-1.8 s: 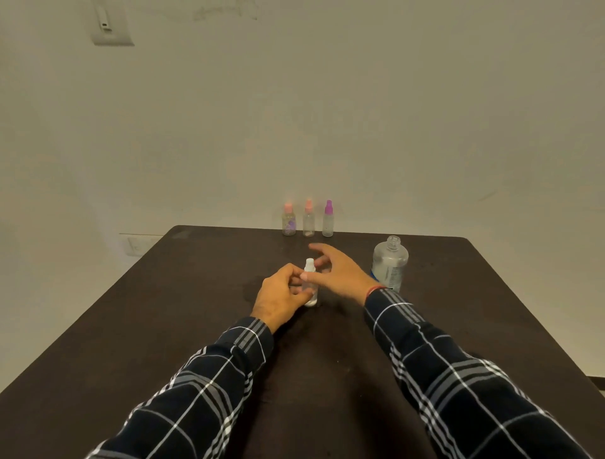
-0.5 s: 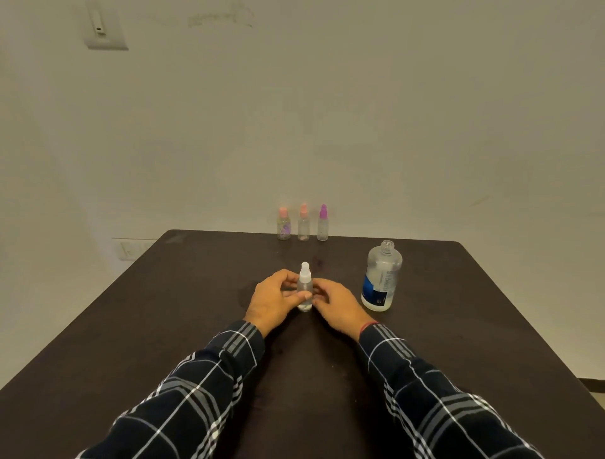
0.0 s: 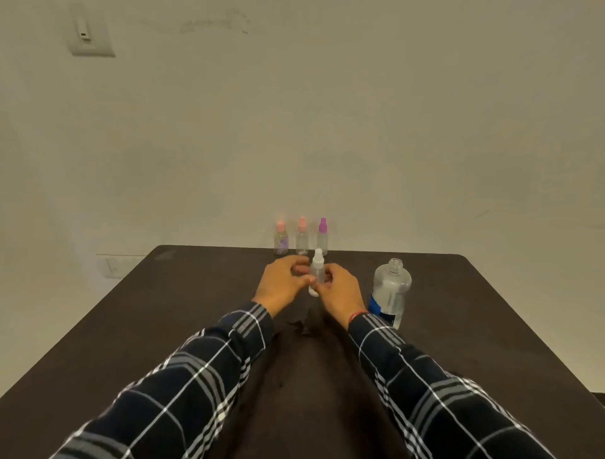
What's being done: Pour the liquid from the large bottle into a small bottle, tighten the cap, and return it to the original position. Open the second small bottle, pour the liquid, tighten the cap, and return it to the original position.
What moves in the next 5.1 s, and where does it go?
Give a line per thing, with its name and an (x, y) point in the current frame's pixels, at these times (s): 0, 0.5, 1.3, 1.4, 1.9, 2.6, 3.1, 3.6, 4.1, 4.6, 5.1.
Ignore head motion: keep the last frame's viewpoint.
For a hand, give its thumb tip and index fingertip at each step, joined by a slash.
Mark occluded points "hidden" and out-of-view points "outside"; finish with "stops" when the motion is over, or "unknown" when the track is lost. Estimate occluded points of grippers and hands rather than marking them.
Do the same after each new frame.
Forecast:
small clear spray bottle with white cap: (318, 272) (336, 235) (348, 238) (347, 237) (343, 236) stops
small clear bottle for purple sprayer: (322, 241) (322, 241) (322, 241) (322, 241) (322, 241) (322, 242) (328, 236) (327, 237) (325, 238) (328, 240) (315, 256)
purple spray cap with tube: (323, 226) (323, 226) (323, 226) (323, 226) (323, 226) (322, 223) (327, 223) (327, 224) (324, 225) (327, 228) (315, 244)
left hand: (313, 278)/(309, 259) (318, 221)/(320, 210) (317, 227)/(327, 212) (317, 227)/(326, 214) (318, 222)/(327, 216) (322, 222)/(325, 216) (326, 222)/(327, 213) (325, 225)/(327, 213) (325, 235)/(324, 228) (327, 237)/(325, 229) (318, 249)/(314, 252)
right hand: (314, 280)/(318, 274) (334, 243)/(340, 243) (344, 248)/(351, 247) (345, 248)/(352, 246) (343, 247)/(350, 243) (342, 244)/(347, 241) (337, 247)/(340, 251) (336, 250)/(343, 253) (336, 251)/(341, 255) (340, 254)/(344, 257) (341, 277)/(346, 274)

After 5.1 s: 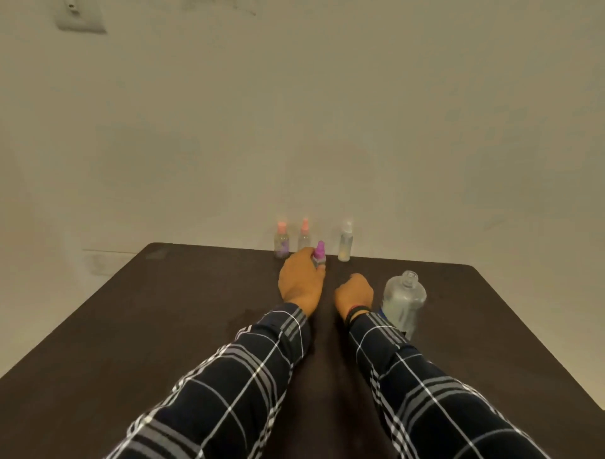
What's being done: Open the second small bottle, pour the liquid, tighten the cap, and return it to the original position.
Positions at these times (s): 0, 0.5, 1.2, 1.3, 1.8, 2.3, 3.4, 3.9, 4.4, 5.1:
small clear bottle for purple sprayer: (320, 263) (310, 331) (308, 366) (307, 366) (308, 366) (309, 368) (309, 369) (309, 367) (309, 360) (310, 361)
purple spray cap with tube: (320, 250) (311, 305) (311, 334) (308, 334) (310, 336) (310, 336) (312, 336) (311, 337) (363, 298) (330, 357)
left hand: (323, 256)/(318, 258) (317, 329)/(306, 303) (316, 363)/(307, 346) stops
right hand: (345, 286)/(350, 282) (332, 322)/(327, 309) (304, 340)/(308, 332) (304, 341)/(306, 328) (307, 348)/(309, 317) (304, 360)/(308, 327) (302, 354)/(312, 326) (303, 346)/(316, 319) (354, 290)/(347, 290) (394, 323)/(407, 318)

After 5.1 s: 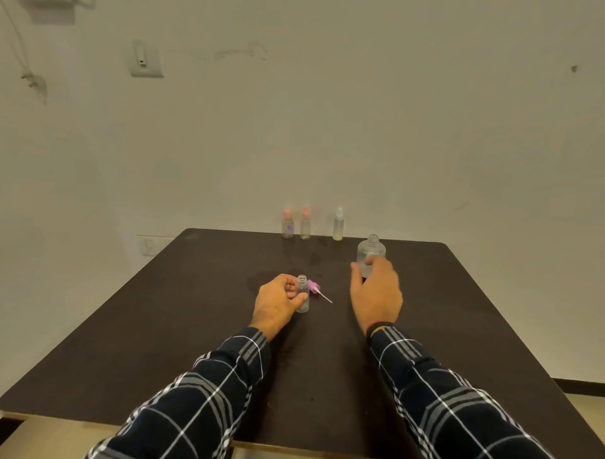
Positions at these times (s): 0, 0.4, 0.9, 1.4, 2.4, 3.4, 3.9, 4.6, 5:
large clear bottle with blue label: (370, 257) (368, 265) (353, 264) (340, 268) stops
left hand: (305, 295)/(300, 284) (304, 295)/(299, 283) (306, 296)/(302, 282) (316, 287)/(310, 271) (312, 289)/(305, 273) (314, 288)/(308, 276) (312, 289)/(306, 276) stops
right hand: (355, 263)/(366, 261) (353, 266)/(383, 249) (346, 275)/(356, 247) (336, 285)/(334, 251) (337, 283)/(329, 252) (341, 277)/(327, 249) (342, 279)/(324, 249) stops

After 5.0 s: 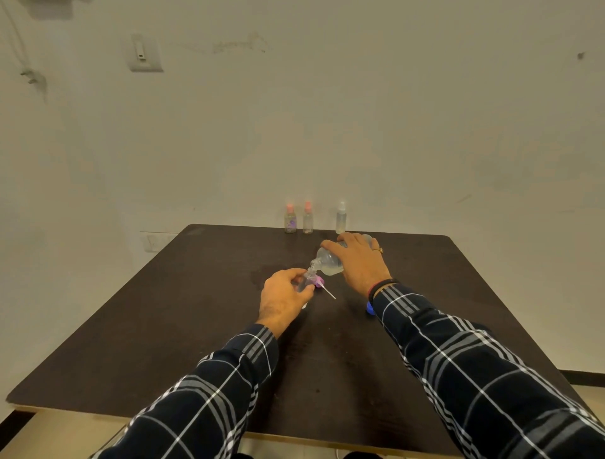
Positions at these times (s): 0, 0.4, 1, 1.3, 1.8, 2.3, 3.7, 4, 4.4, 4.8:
large clear bottle with blue label: (344, 256) (344, 256) (344, 255) (344, 255) (344, 254) (343, 255) (339, 261) (355, 260) (365, 262) (361, 253)
left hand: (313, 284)/(306, 270) (312, 285)/(305, 270) (313, 283)/(306, 270) (313, 283)/(305, 269) (314, 282)/(306, 270) (312, 282)/(306, 271) (311, 281)/(304, 264) (303, 285)/(298, 268) stops
right hand: (343, 271)/(324, 243) (342, 270)/(325, 243) (342, 268)/(325, 242) (343, 266)/(325, 241) (342, 266)/(324, 241) (343, 268)/(323, 242) (333, 274)/(329, 243) (345, 269)/(355, 242) (354, 266)/(372, 243) (327, 261)/(330, 267)

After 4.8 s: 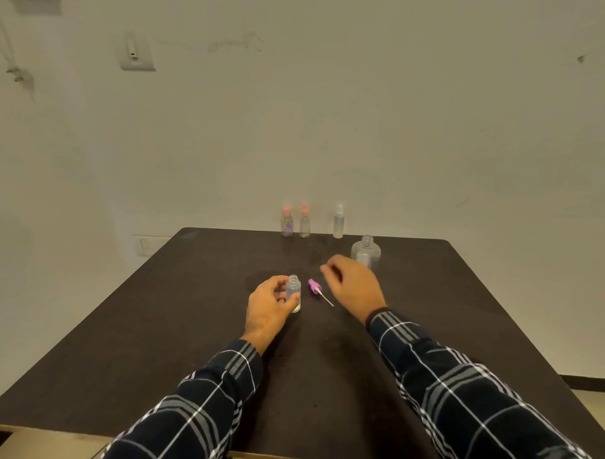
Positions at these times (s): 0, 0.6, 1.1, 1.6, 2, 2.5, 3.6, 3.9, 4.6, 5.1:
small clear bottle for purple sprayer: (293, 293) (293, 294) (292, 293) (292, 294) (293, 295) (293, 294) (294, 296) (293, 295) (309, 229) (317, 221)
purple spray cap with tube: (315, 287) (306, 262) (307, 236) (292, 274) (292, 274) (292, 273) (292, 271) (293, 272) (310, 213) (318, 207)
left hand: (297, 296)/(291, 277) (297, 295)/(293, 282) (297, 295)/(292, 283) (297, 295)/(292, 284) (297, 295)/(293, 286) (297, 296)/(292, 285) (298, 295)/(292, 285) (296, 296)/(292, 284) (311, 229)/(306, 218) (305, 202)/(306, 191)
right hand: (325, 267)/(328, 274) (303, 267)/(304, 260) (305, 238)/(303, 231) (292, 281)/(287, 272) (286, 273)/(283, 256) (289, 276)/(284, 267) (288, 279)/(292, 277) (289, 278)/(292, 275) (306, 234)/(308, 235) (314, 230)/(323, 229)

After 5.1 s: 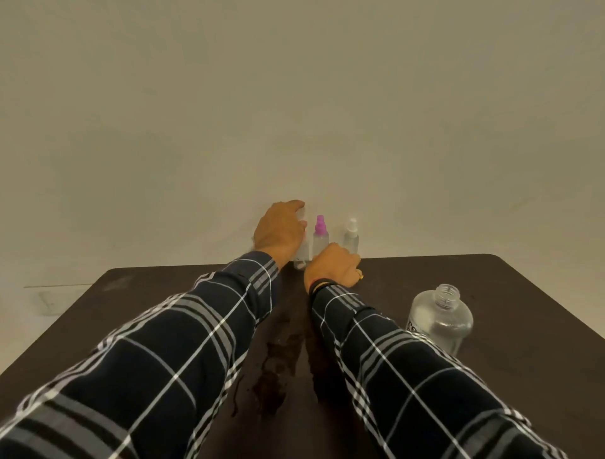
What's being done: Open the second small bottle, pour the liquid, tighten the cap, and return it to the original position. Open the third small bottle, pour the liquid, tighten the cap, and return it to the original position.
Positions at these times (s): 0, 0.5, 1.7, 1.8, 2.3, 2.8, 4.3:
large clear bottle with blue label: (438, 325) (438, 325) (438, 325) (438, 325) (438, 325) (438, 325) (434, 342)
small clear bottle for pink sprayer: (302, 254) (299, 254) (336, 418) (343, 416) (344, 416) (347, 412) (365, 420)
pink spray cap with tube: (302, 230) (299, 228) (336, 379) (343, 377) (343, 369) (302, 355) hidden
left hand: (301, 218)/(300, 200) (300, 225)/(299, 220) (357, 361)/(302, 387) (357, 365)/(319, 348) (348, 361)/(329, 369) (317, 330)/(296, 370) (371, 411)/(350, 368)
right hand: (317, 260)/(330, 255) (328, 264)/(336, 263) (326, 420)/(333, 374) (332, 421)/(336, 372) (334, 422)/(337, 373) (339, 422)/(341, 369) (425, 348)/(458, 293)

